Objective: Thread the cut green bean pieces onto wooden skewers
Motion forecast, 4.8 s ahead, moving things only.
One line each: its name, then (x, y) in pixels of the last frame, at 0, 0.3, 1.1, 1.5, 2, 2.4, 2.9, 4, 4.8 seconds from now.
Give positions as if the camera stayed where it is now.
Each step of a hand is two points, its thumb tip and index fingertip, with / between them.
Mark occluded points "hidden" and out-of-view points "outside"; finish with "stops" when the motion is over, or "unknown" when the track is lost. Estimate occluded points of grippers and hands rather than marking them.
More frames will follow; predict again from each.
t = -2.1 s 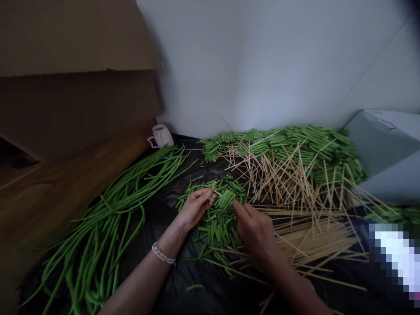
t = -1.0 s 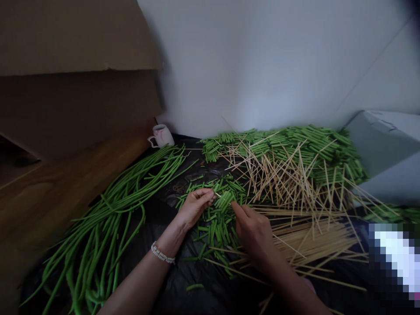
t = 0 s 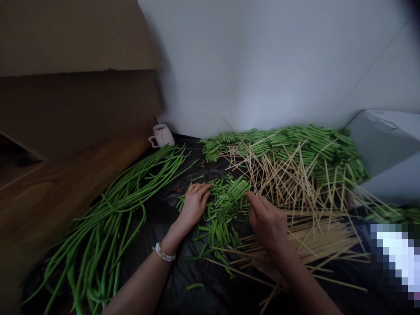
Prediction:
wooden skewer with green bean pieces: (242, 190) (240, 190) (228, 198) (228, 198) (227, 199) (227, 199) (226, 199) (224, 190) (298, 160)
cut green bean piece: hidden hidden (213, 189) (213, 191) (213, 192) (213, 192) (214, 193) (195, 176) hidden
left hand: (210, 193)/(214, 188) (210, 196)/(204, 196) (214, 193)/(215, 190) (213, 193)/(217, 191) (213, 192)/(214, 190) (213, 193)/(214, 191) (213, 194)/(213, 191) (197, 181)/(195, 182) (186, 176)/(191, 175)
right hand: (255, 203)/(246, 193) (252, 204)/(244, 195) (242, 211)/(233, 202) (242, 212)/(232, 203) (242, 212)/(232, 203) (242, 212)/(232, 203) (242, 214)/(231, 204) (251, 207)/(240, 197) (302, 180)/(306, 175)

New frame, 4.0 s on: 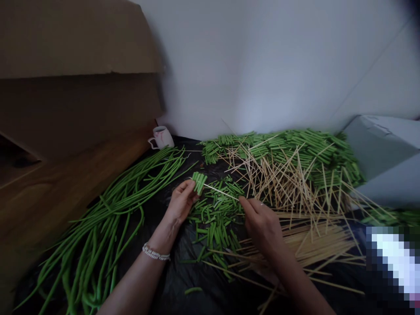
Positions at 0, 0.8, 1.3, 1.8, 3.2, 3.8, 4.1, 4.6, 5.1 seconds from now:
wooden skewer with green bean pieces: (223, 192) (296, 163) hidden hidden hidden hidden hidden hidden hidden
bunch of bare wooden skewers: (307, 243) (307, 243) (307, 243) (307, 243) (297, 239) stops
left hand: (196, 183)/(195, 184) (185, 178)/(190, 177) (199, 184)/(203, 183) (200, 184)/(204, 182) (202, 186)/(206, 183) stops
right hand: (250, 209)/(239, 199) (300, 183)/(304, 178) (279, 214)/(272, 209) (306, 265)/(289, 249) (302, 254)/(283, 230) (308, 266)/(296, 253) (304, 263)/(291, 246) (329, 278)/(304, 259) (312, 267)/(297, 258)

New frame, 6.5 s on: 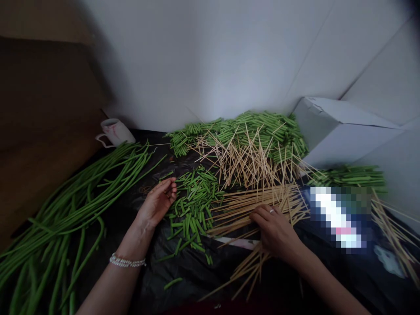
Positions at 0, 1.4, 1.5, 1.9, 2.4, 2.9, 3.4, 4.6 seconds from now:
left hand: (171, 183)/(174, 179) (172, 183)/(174, 179) (172, 183)/(174, 179) (172, 183)/(174, 179) (173, 183)/(174, 179) (173, 183)/(174, 180) (172, 184)/(174, 180) (187, 196)/(190, 192)
right hand: (259, 223)/(250, 221) (259, 212)/(253, 213) (259, 212)/(254, 215) (255, 212)/(245, 209) (238, 203)/(238, 205) (236, 210)/(235, 213) (254, 208)/(247, 207) (211, 210)/(209, 212)

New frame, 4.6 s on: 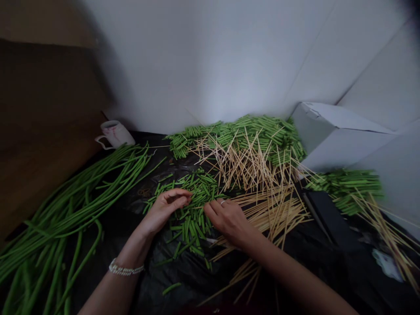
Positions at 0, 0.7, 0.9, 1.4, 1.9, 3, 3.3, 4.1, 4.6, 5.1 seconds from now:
wooden skewer: hidden hidden hidden (206, 192) (207, 198) (202, 202) (202, 202) (202, 202) (206, 205) (206, 206)
cut green bean piece: hidden hidden hidden hidden (161, 199) (186, 197) (186, 198) (190, 198) (194, 202) (199, 205)
left hand: (188, 199)/(190, 194) (190, 200)/(194, 198) (189, 200)/(193, 198) (162, 183)/(163, 181) (165, 198)/(161, 200) (186, 197)/(188, 193) (188, 198)/(189, 194) (190, 198)/(190, 194) (195, 200)/(193, 199) (201, 204)/(199, 205)
right hand: (212, 213)/(210, 215) (230, 229)/(225, 224) (199, 261)/(187, 255) (222, 204)/(210, 193) (223, 208)/(210, 197) (219, 214)/(205, 201) (219, 214)/(205, 201) (219, 214)/(207, 201) (220, 214)/(209, 203) (217, 214)/(208, 205)

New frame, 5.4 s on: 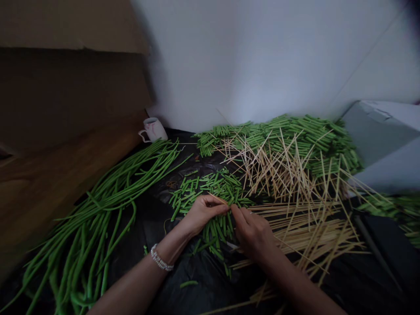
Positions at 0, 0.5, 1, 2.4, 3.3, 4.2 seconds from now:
wooden skewer: (231, 208) (234, 201) stops
left hand: (231, 208)/(229, 207) (194, 185)/(192, 188) (201, 185)/(201, 184) (208, 188)/(213, 183) (212, 191)/(209, 184) (213, 191)/(211, 186)
right hand: (241, 218)/(232, 207) (247, 214)/(237, 202) stops

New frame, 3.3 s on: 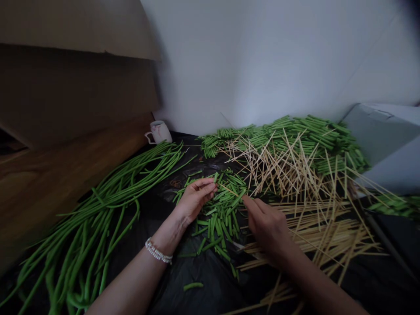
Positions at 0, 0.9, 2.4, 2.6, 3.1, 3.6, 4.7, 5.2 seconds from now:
wooden skewer: (239, 196) (238, 197) (239, 200) (238, 201) (236, 205) (242, 195) (241, 196) (239, 197)
cut green bean piece: (215, 181) (217, 183) (221, 192) (221, 192) (230, 204) (237, 195) (237, 196) (234, 198)
left hand: (217, 186)/(214, 181) (218, 186)/(216, 182) (223, 192)/(221, 190) (223, 193)/(220, 191) (230, 201)/(226, 199) (220, 188)/(219, 188) (217, 186)/(217, 179) (220, 186)/(222, 183)
right hand: (253, 208)/(242, 198) (252, 208)/(241, 199) (251, 212)/(240, 201) (250, 212)/(238, 202) (246, 213)/(235, 206) (255, 207)/(244, 197) (254, 208)/(242, 199) (252, 208)/(241, 199)

